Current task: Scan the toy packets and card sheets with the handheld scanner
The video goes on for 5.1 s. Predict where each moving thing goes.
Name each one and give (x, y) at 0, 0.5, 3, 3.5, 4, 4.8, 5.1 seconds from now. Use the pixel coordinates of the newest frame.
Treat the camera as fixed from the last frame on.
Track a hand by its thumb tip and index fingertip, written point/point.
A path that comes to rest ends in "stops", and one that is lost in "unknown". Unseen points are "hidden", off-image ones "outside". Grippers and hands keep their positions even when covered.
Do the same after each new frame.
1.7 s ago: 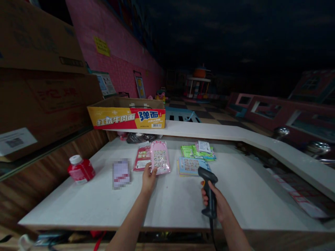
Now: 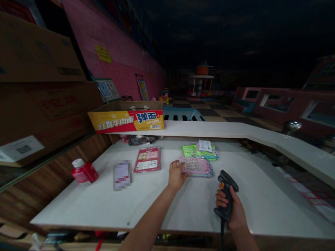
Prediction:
black handheld barcode scanner: (227, 193) (227, 195) (179, 185) (189, 185) (228, 192) (232, 192) (232, 192)
red toy packet: (148, 159) (148, 159) (156, 159) (155, 160) (161, 159) (190, 168) (192, 169)
left hand: (187, 172)/(183, 163) (148, 167)/(144, 163) (152, 169)/(151, 168) (151, 169)/(151, 167) (156, 169)/(152, 163) (183, 164)/(178, 156) (191, 182)/(190, 171)
right hand: (228, 187)/(224, 188) (227, 190)/(224, 190) (171, 180)/(176, 185) (182, 177)/(184, 183) (229, 185)/(225, 187) (233, 185)/(229, 187) (233, 185)/(229, 187)

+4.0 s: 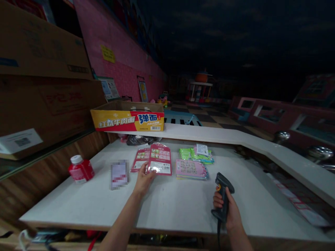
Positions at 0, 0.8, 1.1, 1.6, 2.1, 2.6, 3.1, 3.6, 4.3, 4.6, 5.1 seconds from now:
black handheld barcode scanner: (223, 194) (227, 194) (227, 195) (227, 196) (228, 199) (228, 200) (200, 197) (185, 192) (201, 191) (223, 194) (228, 195)
red toy packet: (160, 160) (187, 170) (189, 171) (192, 171) stops
red toy packet: (141, 159) (141, 159) (141, 159) (141, 159) (149, 163) (151, 166) (160, 159) (160, 159) (158, 159) (160, 161) (180, 162)
left hand: (155, 169)/(151, 162) (181, 165)/(177, 158) (188, 184)/(187, 173) (179, 172)/(176, 163) (155, 172)/(152, 168) (149, 176)/(140, 168) (151, 169)/(152, 171) (150, 170)/(151, 171) (149, 169)/(149, 168) (153, 168)/(150, 165) (168, 154)/(167, 158)
right hand: (224, 187)/(220, 190) (227, 187)/(224, 189) (227, 188)/(224, 189) (227, 191)/(224, 192) (227, 194)/(225, 194) (227, 196)/(226, 197) (194, 191)/(195, 193) (178, 185)/(181, 195) (197, 181)/(196, 186) (224, 187)/(220, 191) (231, 189)/(227, 191)

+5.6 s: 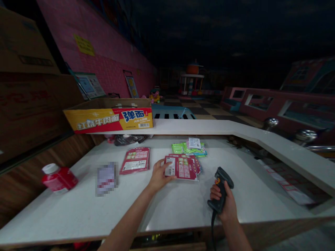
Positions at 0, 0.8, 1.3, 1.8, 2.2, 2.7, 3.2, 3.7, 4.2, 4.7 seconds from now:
black handheld barcode scanner: (221, 188) (222, 190) (222, 191) (217, 189) (179, 194) (172, 189) (166, 184) (207, 186) (223, 190) (224, 189)
red toy packet: (136, 160) (136, 160) (140, 165) (145, 169) (149, 159) (149, 159) (147, 159) (149, 164) (165, 160) (178, 166)
left hand: (175, 175)/(171, 162) (148, 165)/(145, 160) (140, 175)/(130, 170) (137, 178)/(128, 174) (137, 170)/(136, 169) (137, 171)/(136, 170) (138, 170)/(136, 170) (136, 168)/(135, 166) (152, 159)/(151, 159) (170, 162)/(168, 157)
right hand: (223, 182)/(220, 184) (222, 185)/(220, 187) (221, 186)/(219, 186) (214, 184)/(213, 186) (172, 189)/(176, 194) (163, 184)/(168, 192) (158, 180)/(164, 187) (204, 178)/(202, 182) (225, 184)/(221, 185) (225, 183)/(221, 184)

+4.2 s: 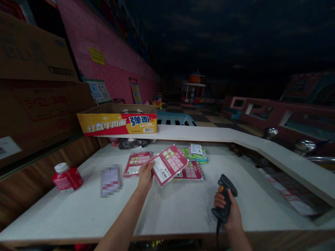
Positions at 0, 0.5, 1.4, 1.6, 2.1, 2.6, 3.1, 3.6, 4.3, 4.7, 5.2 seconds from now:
black handheld barcode scanner: (225, 196) (226, 195) (226, 195) (226, 197) (226, 197) (217, 197) (178, 200) (178, 196) (224, 197) (227, 197) (227, 196)
red toy packet: (169, 165) (181, 171) (186, 171) (186, 171) (186, 171) (186, 171) (186, 171) (186, 171) (186, 171) hidden hidden
red toy packet: (137, 164) (137, 164) (137, 164) (137, 164) (144, 169) (151, 164) (153, 163) (152, 163) (159, 159) (172, 164) (187, 170)
left hand: (156, 162)/(155, 163) (173, 166)/(171, 161) (165, 171)/(162, 165) (153, 176)/(147, 169) (142, 176)/(132, 171) (146, 171)/(145, 172) (145, 172)/(146, 172) (145, 173)/(145, 171) (150, 166)/(150, 165) unknown
right hand: (227, 190)/(223, 191) (227, 189)/(223, 190) (226, 190)/(223, 191) (226, 192)/(224, 193) (226, 192)/(223, 193) (214, 190)/(211, 193) (170, 194)/(174, 203) (171, 189)/(175, 197) (225, 190)/(221, 192) (228, 191)/(225, 195) (228, 189)/(225, 193)

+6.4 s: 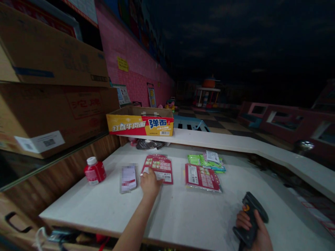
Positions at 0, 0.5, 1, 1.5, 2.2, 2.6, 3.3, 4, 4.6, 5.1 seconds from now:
black handheld barcode scanner: (252, 216) (229, 211) (198, 205) (214, 207) (254, 213) (254, 213) (255, 214) (257, 217) (219, 208) (194, 203)
red toy packet: (159, 169) (167, 162) (169, 165) (167, 166) (189, 166) (199, 176) (202, 176) stops
red toy packet: hidden (151, 165) (151, 165) (151, 165) (151, 165) (151, 165) (151, 165) (157, 168) (165, 165) (165, 165)
left hand: (161, 179)/(153, 171) (162, 171)/(162, 169) (162, 172)/(163, 171) (161, 172)/(159, 169) (180, 161)/(179, 162) (189, 170)/(188, 164) (180, 174)/(178, 168) (159, 178)/(151, 170) (160, 172)/(160, 170) (159, 172)/(159, 171)
right hand: (252, 211)/(249, 214) (226, 202)/(220, 205) (191, 198)/(194, 210) (210, 196)/(207, 201) (256, 207)/(251, 208) (256, 206)/(250, 207) (255, 208)/(251, 208) (256, 211)/(252, 211) (213, 199)/(211, 202) (186, 196)/(189, 206)

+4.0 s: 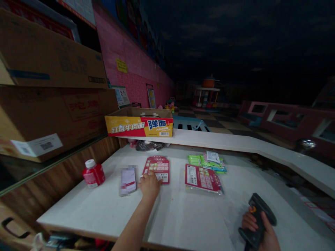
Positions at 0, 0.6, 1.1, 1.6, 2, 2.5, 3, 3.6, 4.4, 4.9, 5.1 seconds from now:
black handheld barcode scanner: (259, 219) (220, 210) (194, 205) (207, 206) (252, 213) (261, 216) (260, 215) (262, 218) (262, 220) (232, 214) (205, 218)
red toy packet: (158, 169) (165, 166) (165, 167) (163, 166) (168, 164) (193, 176) (203, 179) stops
red toy packet: hidden (151, 166) (151, 166) (151, 166) (151, 166) (151, 166) (151, 166) (151, 166) (162, 171) (164, 170) (165, 169)
left hand: (159, 180)/(150, 172) (160, 173)/(159, 172) (159, 174)/(159, 172) (157, 174)/(155, 171) (166, 173)/(161, 166) (186, 163)/(185, 165) (202, 191)/(201, 181) (172, 173)/(169, 166) (163, 179)/(150, 168) unknown
right hand: (258, 212)/(254, 212) (214, 200)/(212, 203) (186, 198)/(190, 208) (200, 196)/(201, 204) (251, 202)/(245, 205) (262, 208)/(257, 210) (261, 206)/(255, 208) (261, 211)/(257, 214) (260, 212)/(257, 215) (226, 205)/(224, 208) (197, 208)/(199, 215)

